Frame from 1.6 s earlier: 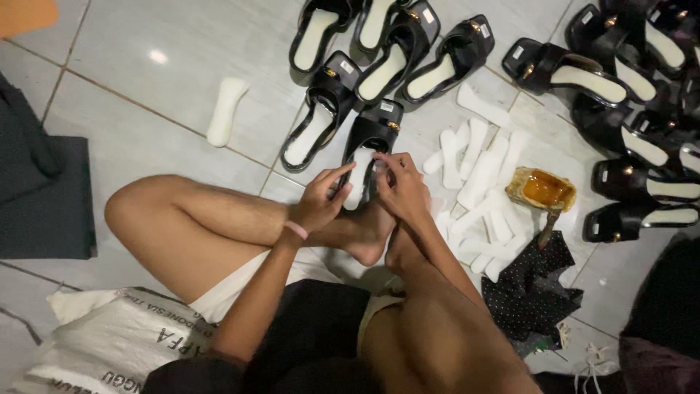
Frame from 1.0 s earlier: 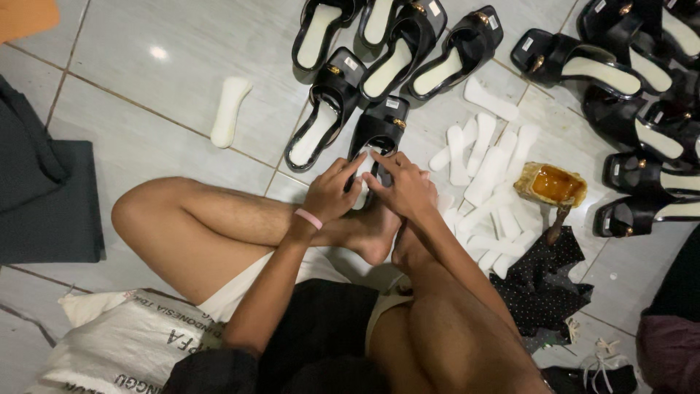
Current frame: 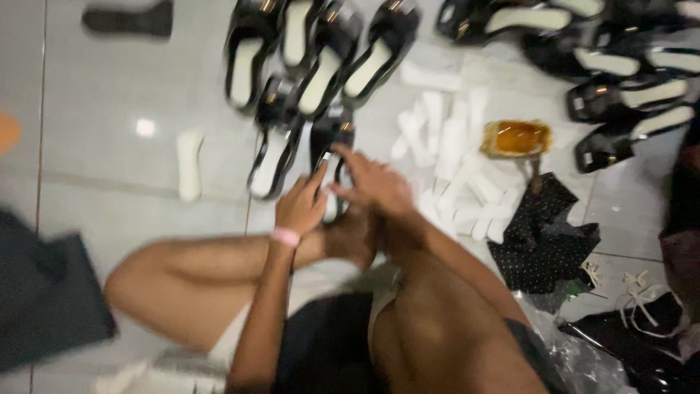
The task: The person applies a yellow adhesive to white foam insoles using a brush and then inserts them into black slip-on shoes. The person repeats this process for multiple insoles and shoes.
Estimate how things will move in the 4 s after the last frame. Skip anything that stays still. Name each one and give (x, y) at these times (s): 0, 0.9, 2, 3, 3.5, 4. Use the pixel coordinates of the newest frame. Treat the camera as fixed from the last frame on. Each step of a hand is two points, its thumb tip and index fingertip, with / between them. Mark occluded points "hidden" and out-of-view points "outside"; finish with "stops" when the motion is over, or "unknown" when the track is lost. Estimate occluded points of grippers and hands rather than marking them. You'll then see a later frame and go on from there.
black slip-on sandal with white insole: (330, 153) (354, 165) (357, 152) (339, 163) (341, 164) (347, 167)
glue brush with red-tipped handle: (536, 171) (546, 170) (539, 173) (557, 143) (533, 136) (541, 144)
left hand: (327, 188)/(329, 156) (350, 172)/(335, 155) (519, 138)/(554, 77) (336, 180)/(315, 169) (345, 170)/(346, 166) (340, 177)/(347, 176)
right hand: (324, 184)/(329, 144) (565, 151)/(552, 146) (549, 143)/(573, 147) (549, 134)/(557, 128) (526, 129)/(534, 120) (537, 131)/(546, 125)

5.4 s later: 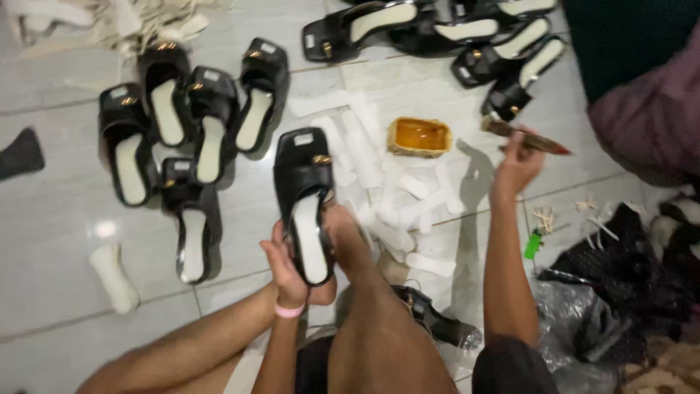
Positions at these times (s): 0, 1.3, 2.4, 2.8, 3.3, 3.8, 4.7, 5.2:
black slip-on sandal with white insole: (305, 204) (306, 182) (320, 201) (314, 201) (316, 193) (318, 192) (307, 191) (306, 187)
glue brush with red-tipped handle: (525, 137) (353, 268) (448, 129) (483, 127) (582, 118) (364, 206) (355, 243) (346, 246)
left hand: (263, 240)/(297, 210) (251, 245)/(297, 188) (268, 247)/(306, 208) (262, 248)/(302, 208) (257, 246)/(300, 204) (258, 248)/(304, 199) (248, 259)/(290, 201) (249, 255)/(288, 198)
right hand: (520, 126)/(526, 118) (359, 280)/(339, 257) (439, 130)/(441, 123) (469, 122)/(473, 113) (591, 130)/(585, 130) (350, 210)/(343, 199) (350, 254)/(337, 238) (341, 248)/(327, 234)

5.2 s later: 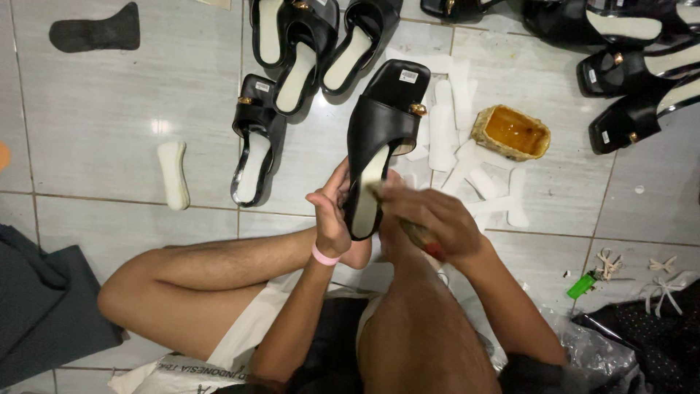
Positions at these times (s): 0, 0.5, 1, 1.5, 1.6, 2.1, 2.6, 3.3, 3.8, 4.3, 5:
black slip-on sandal with white insole: (382, 147) (385, 147) (388, 151) (388, 153) (386, 151) (378, 137) (371, 129) (370, 130) (358, 126) (350, 125) (332, 166)
glue brush with red-tipped handle: (405, 222) (402, 209) (409, 208) (429, 191) (413, 203) (398, 187) (394, 205) (400, 195) (388, 216) (383, 250) (559, 163)
left hand: (308, 198)/(357, 152) (307, 198)/(359, 153) (307, 202)/(364, 158) (308, 206)/(361, 159) (310, 203)/(360, 157) (304, 191)/(353, 145) (294, 185)/(347, 139) (293, 183)/(349, 141) (281, 188)/(336, 138) (271, 187)/(331, 134) (270, 193)/(311, 168)
right hand: (398, 222)/(390, 203) (393, 200)/(385, 187) (398, 202)/(387, 187) (411, 182)/(412, 176) (400, 196)/(396, 185) (391, 187)/(384, 175) (384, 205)/(376, 187) (388, 204)/(384, 191) (385, 220)/(373, 206) (377, 236)/(364, 228) (532, 159)/(537, 153)

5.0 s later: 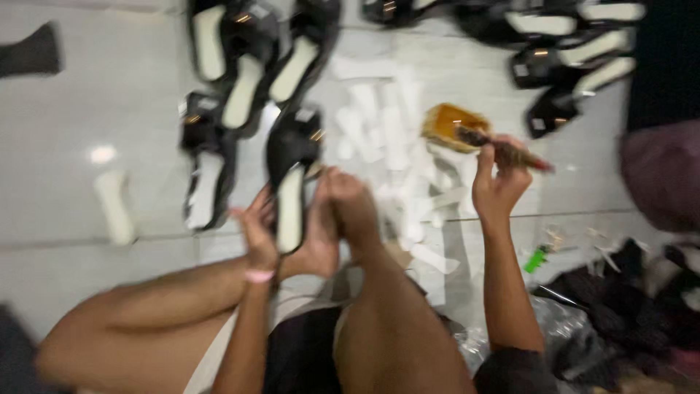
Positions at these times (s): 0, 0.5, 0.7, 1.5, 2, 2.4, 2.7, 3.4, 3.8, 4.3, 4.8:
black slip-on sandal with white insole: (293, 175) (292, 160) stops
black slip-on sandal with white insole: (207, 162) (207, 162) (207, 162) (207, 162) (207, 162) (207, 162) (208, 171) (224, 179) (227, 184) (213, 192) (202, 194)
glue brush with red-tipped handle: (504, 150) (493, 125) (488, 135) (509, 145) (506, 145) (477, 144) (498, 145) (667, 166) (337, 180) (209, 190) (224, 191)
left hand: (230, 210)/(271, 179) (242, 158)/(278, 153) (234, 190)/(236, 172) (252, 217)/(247, 204) (264, 213)/(263, 203) (192, 211)/(161, 203) (230, 231)/(187, 203) (253, 218)/(230, 184) (286, 221)/(226, 184) (265, 241)/(219, 210) (250, 244)/(211, 215)
right hand: (481, 149)/(485, 143) (479, 116)/(485, 115) (478, 127)/(481, 119) (497, 136)/(500, 131) (498, 141)/(499, 133) (475, 151)/(471, 137) (490, 142)/(492, 133) (681, 167)/(686, 155) (330, 186)/(323, 177) (219, 187)/(200, 183) (227, 197)/(219, 196)

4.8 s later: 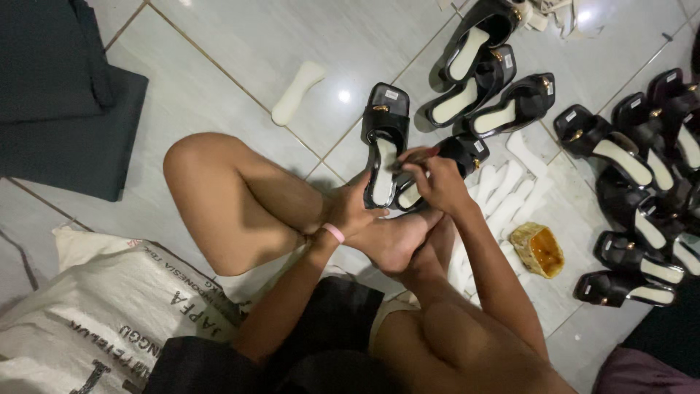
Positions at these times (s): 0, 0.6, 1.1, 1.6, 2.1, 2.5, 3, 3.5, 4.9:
glue brush with red-tipped handle: (413, 160) (405, 167) (395, 165) (394, 178) (393, 194) (412, 178) (396, 204) (408, 166) (408, 179)
left hand: (390, 211)/(381, 165) (385, 209)/(373, 157) (384, 210)/(371, 162) (391, 216)/(385, 176) (392, 219)/(383, 176) (390, 220)/(383, 179) (392, 222)/(384, 182) (391, 224)/(382, 175) (391, 224)/(381, 176)
right hand: (410, 165)/(405, 160) (404, 172)/(398, 165) (402, 178)/(390, 160) (398, 186)/(385, 168) (395, 194)/(390, 176) (411, 190)/(400, 169) (401, 211)/(389, 192) (399, 173)/(399, 169) (409, 183)/(403, 177)

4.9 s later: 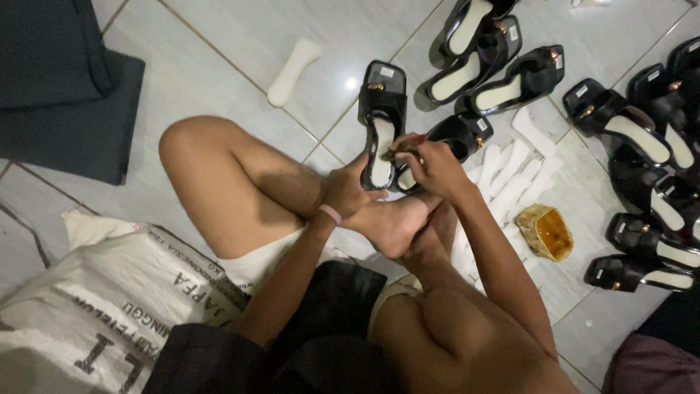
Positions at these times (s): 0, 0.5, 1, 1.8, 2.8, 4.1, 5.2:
glue brush with red-tipped handle: (402, 148) (604, 260) (585, 247) (602, 278) (396, 172) (394, 153) (386, 124)
left hand: (387, 196)/(377, 147) (383, 194)/(374, 158) (389, 192)/(381, 152) (386, 193)/(380, 155) (394, 202)/(378, 147) (390, 196)/(375, 151) (383, 193)/(361, 139)
right hand: (404, 152)/(397, 146) (603, 244)/(609, 243) (582, 233)/(586, 229) (604, 264)/(613, 261) (402, 179)/(392, 167) (402, 164)/(393, 153) (391, 129)/(390, 120)

